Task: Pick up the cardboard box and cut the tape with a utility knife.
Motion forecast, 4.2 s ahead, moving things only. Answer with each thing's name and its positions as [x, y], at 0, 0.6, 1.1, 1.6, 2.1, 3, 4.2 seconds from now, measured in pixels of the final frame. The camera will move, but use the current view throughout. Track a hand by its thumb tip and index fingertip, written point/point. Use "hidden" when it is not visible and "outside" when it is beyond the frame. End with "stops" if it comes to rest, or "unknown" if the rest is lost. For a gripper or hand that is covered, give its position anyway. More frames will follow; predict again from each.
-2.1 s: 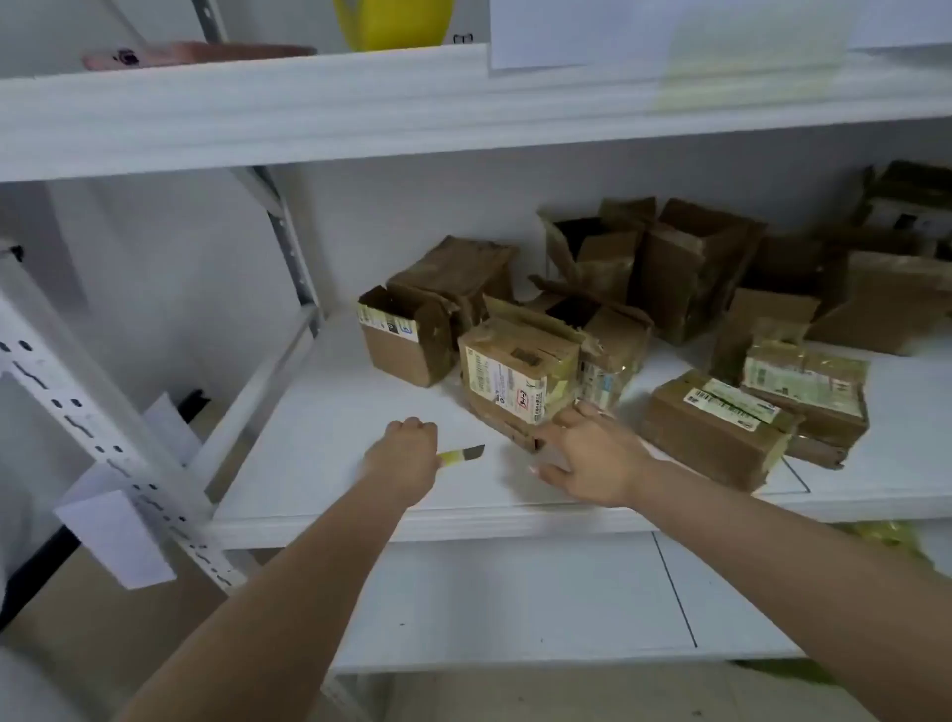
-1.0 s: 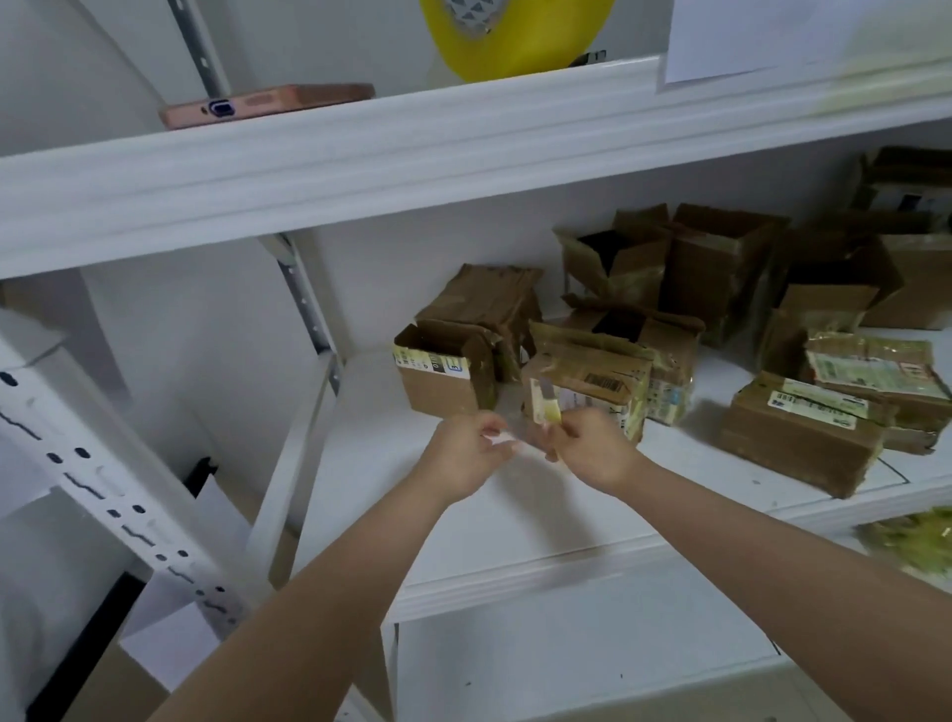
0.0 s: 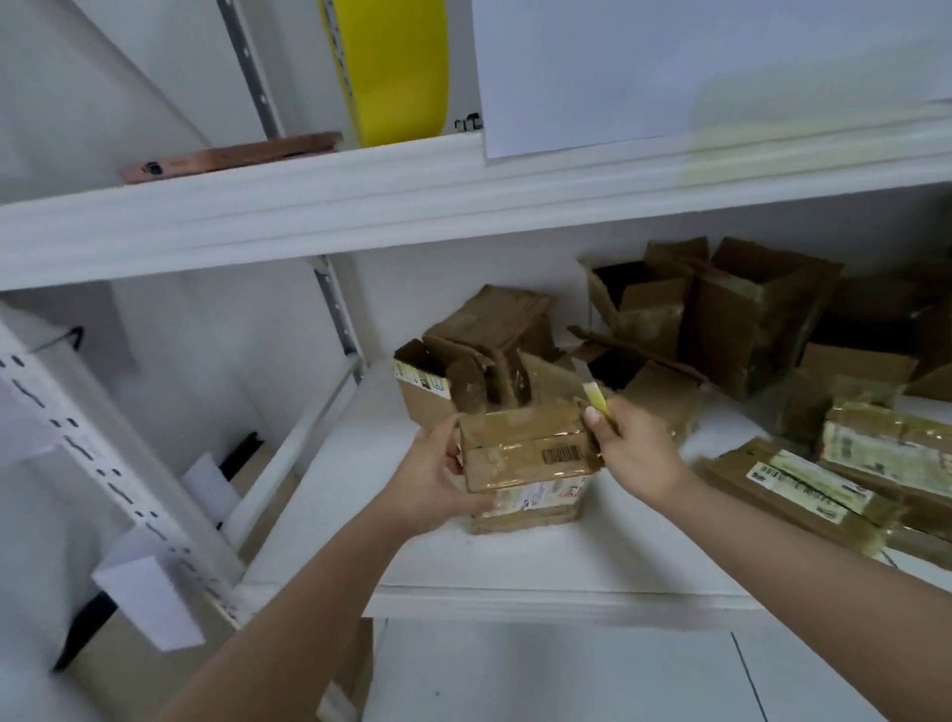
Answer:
yellow utility knife: [595, 396] [489, 459] [475, 464] [523, 465] [538, 445] [520, 468] [494, 448]
small taped cardboard box with red-marked label: [524, 464] [470, 458] [468, 466] [458, 475] [420, 482] [420, 489] [423, 450]
left hand: [509, 502]/[482, 421] [465, 515]/[442, 411] [464, 518]/[441, 423] [439, 530]/[423, 441] [399, 545]/[377, 454] [408, 548]/[374, 463] [462, 487]/[406, 411]
right hand: [589, 409]/[592, 426] [498, 460]/[498, 459] [534, 488]/[518, 475] [553, 460]/[529, 450] [531, 445]/[543, 460] [508, 467]/[529, 493] [489, 446]/[495, 463]

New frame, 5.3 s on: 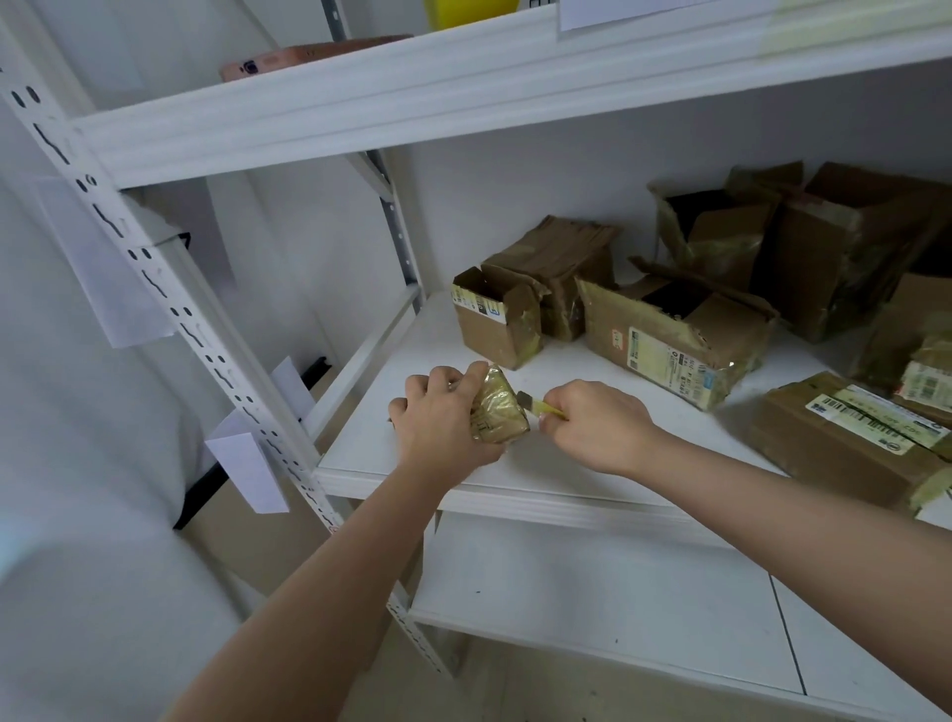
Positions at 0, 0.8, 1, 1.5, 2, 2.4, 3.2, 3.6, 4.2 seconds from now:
yellow utility knife: [544, 408] [573, 416] [558, 422] [537, 421] [524, 440] [525, 468] [534, 444] [510, 504] [543, 423]
small taped cardboard box with red-marked label: [485, 405] [482, 425] [479, 419] [468, 419] [470, 429] [466, 436] [459, 443] [445, 460] [502, 437]
left hand: [509, 434]/[482, 357] [505, 463]/[474, 410] [488, 449]/[477, 407] [489, 470]/[470, 413] [461, 421]/[459, 394] [485, 451]/[455, 408] [418, 495]/[443, 431] [395, 529]/[421, 486] [522, 464]/[503, 427]
right hand: [546, 413]/[564, 431] [569, 425]/[572, 428] [547, 424]/[551, 415] [508, 418]/[550, 447] [494, 445]/[489, 444] [497, 464]/[511, 466] [535, 446]/[498, 414] [487, 511]/[475, 473] [543, 423]/[532, 386]

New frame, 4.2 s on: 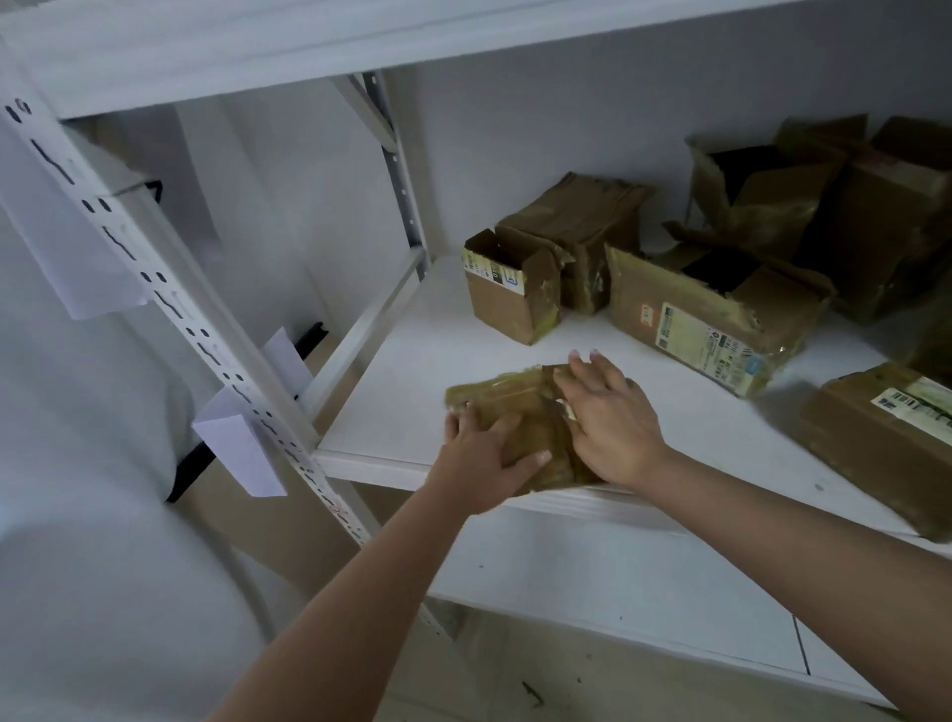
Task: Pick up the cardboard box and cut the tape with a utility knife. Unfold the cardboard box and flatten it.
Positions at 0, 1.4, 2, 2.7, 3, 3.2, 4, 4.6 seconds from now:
yellow utility knife: [567, 409] [605, 433] [484, 418] [564, 368] [656, 368] [705, 356] [811, 339] [786, 351]
small taped cardboard box with red-marked label: [524, 426] [536, 424] [438, 394] [445, 378] stops
small cardboard box with yellow label strip: [512, 284] [512, 284] [512, 284] [512, 284] [516, 286] [570, 295] [692, 333] [625, 396]
long open cardboard box with label and orange sticker: [716, 311] [716, 311] [716, 311] [716, 311] [707, 311] [740, 301] [835, 294] [825, 295]
closed cardboard box with two label strips: [887, 439] [887, 439] [887, 439] [887, 439] [887, 439] [939, 445] outside outside
left hand: [544, 454]/[520, 410] [564, 430]/[528, 381] [449, 420]/[430, 375] [485, 342]/[465, 298] [521, 292]/[517, 270] [577, 295]/[575, 288] [722, 348]/[716, 298] [629, 328]/[612, 288]
right hand: [568, 409]/[555, 367] [599, 434]/[577, 390] [484, 424]/[475, 375] [557, 366]/[555, 338] [653, 367]/[651, 323] [697, 357]/[707, 308] [805, 338]/[793, 328] [756, 360]/[780, 344]

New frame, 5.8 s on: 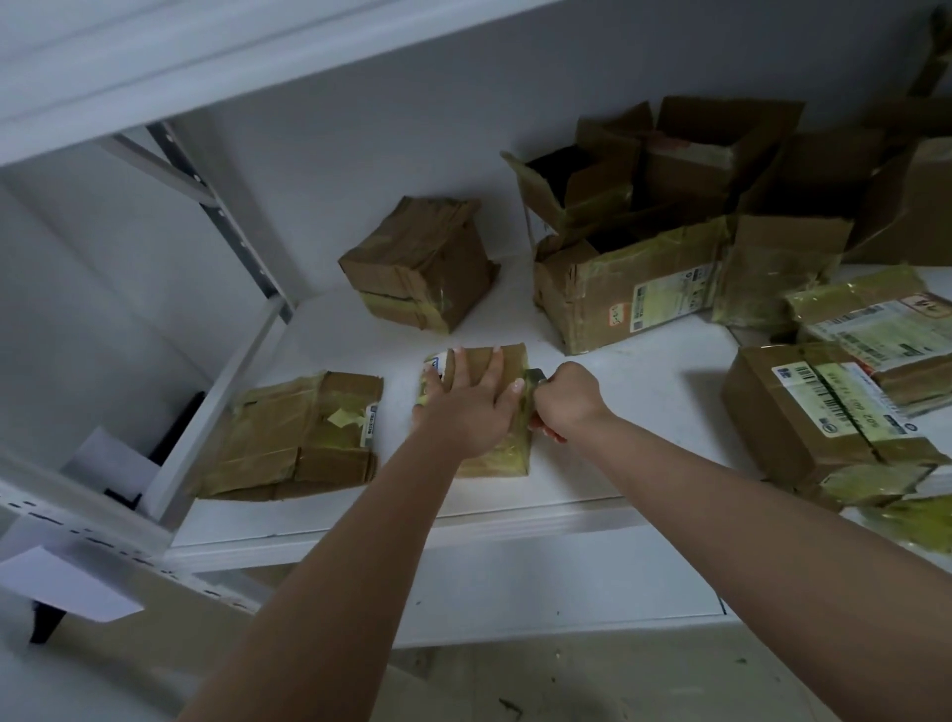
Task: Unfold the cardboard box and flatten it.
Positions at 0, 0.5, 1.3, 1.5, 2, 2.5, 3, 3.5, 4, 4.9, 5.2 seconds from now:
yellow utility knife: [537, 381] [541, 378] [537, 438] [542, 449] [567, 447] [573, 447] [555, 442] [604, 432] [601, 404] [594, 415] [607, 433]
small cardboard box with yellow label strip: [476, 411] [475, 410] [475, 409] [475, 409] [481, 412] [481, 412] [483, 412] [501, 406] stops
left hand: [515, 378]/[499, 344] [510, 375]/[499, 344] [511, 371]/[501, 344] [512, 371]/[497, 344] [522, 410]/[506, 363] [517, 408]/[505, 363] [519, 410]/[507, 364] [522, 429]/[529, 382] [516, 416]/[523, 370] [519, 393]/[527, 364] [509, 398]/[512, 368]
right hand: [545, 390]/[536, 414] [551, 384]/[540, 408] [542, 440]/[539, 462] [547, 448]/[546, 475] [569, 451]/[580, 468] [572, 452]/[586, 450] [602, 472]/[576, 440] [604, 436]/[617, 440] [610, 400]/[613, 406] [604, 416]/[609, 412] [590, 429]/[600, 420]

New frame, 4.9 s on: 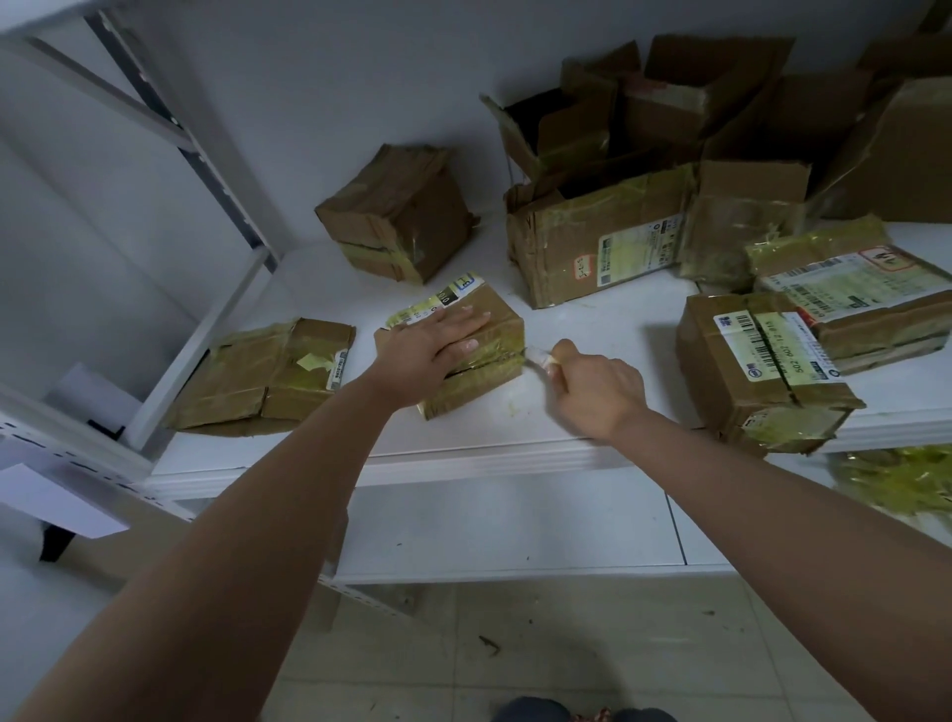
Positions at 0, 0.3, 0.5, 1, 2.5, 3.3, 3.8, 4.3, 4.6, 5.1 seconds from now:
yellow utility knife: [547, 363] [556, 380] [528, 399] [493, 404] [487, 365] [510, 346] [507, 337] [487, 350] [525, 347] [493, 384]
small cardboard box with yellow label strip: [454, 345] [449, 350] [452, 350] [447, 352] [437, 359] [443, 357] [443, 360] [435, 356] [440, 364] [426, 403]
left hand: [471, 338]/[484, 312] [460, 343]/[468, 315] [464, 350]/[478, 323] [455, 359]/[468, 329] [426, 417]/[432, 371] [431, 389]/[442, 346] [437, 365]/[414, 339] [434, 371]/[405, 335] [412, 435]/[403, 343] [394, 476]/[382, 399]
right hand: [556, 364]/[563, 361] [538, 375]/[552, 368] [525, 408]/[499, 384] [515, 410]/[465, 380] [488, 382]/[490, 329] [495, 357]/[494, 343] [464, 355]/[495, 320] [472, 367]/[496, 332] [518, 359]/[505, 319] [454, 403]/[473, 400]

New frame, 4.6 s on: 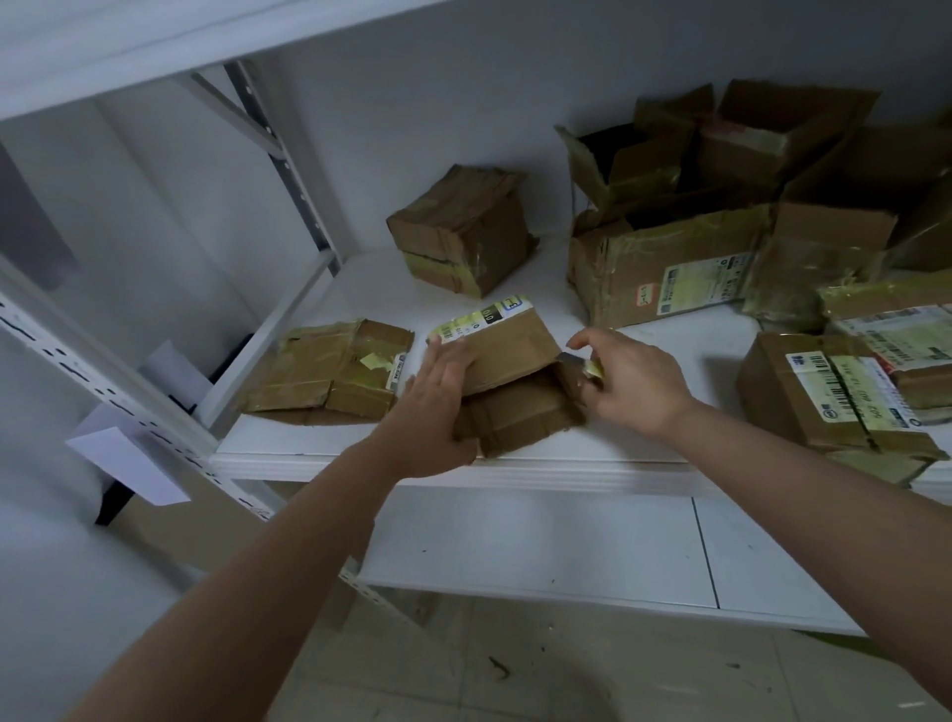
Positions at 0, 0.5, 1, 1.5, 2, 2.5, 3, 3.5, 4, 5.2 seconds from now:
yellow utility knife: [588, 366] [555, 399] [634, 357] [663, 310] [552, 400] [551, 406] [564, 419] [582, 394] [604, 392] [375, 352]
small cardboard box with yellow label strip: [503, 375] [485, 411] [545, 391] [554, 382] [538, 415] [538, 414] [536, 417] [540, 413] [535, 406] [333, 376]
left hand: [470, 440]/[469, 351] [448, 478]/[440, 403] [484, 437]/[488, 408] [541, 332]/[513, 305] [544, 414]/[537, 363] [537, 411]/[512, 360] [544, 423]/[515, 377] [547, 427]/[516, 377] [542, 422]/[472, 389] [332, 385]/[309, 359]
right hand: [580, 377]/[569, 338] [517, 414]/[532, 413] [615, 358]/[603, 383] [651, 291]/[647, 267] [544, 400]/[539, 350] [536, 401]/[537, 354] [551, 415]/[554, 364] [553, 387]/[550, 361] [595, 383]/[583, 365] [373, 356]/[371, 371]

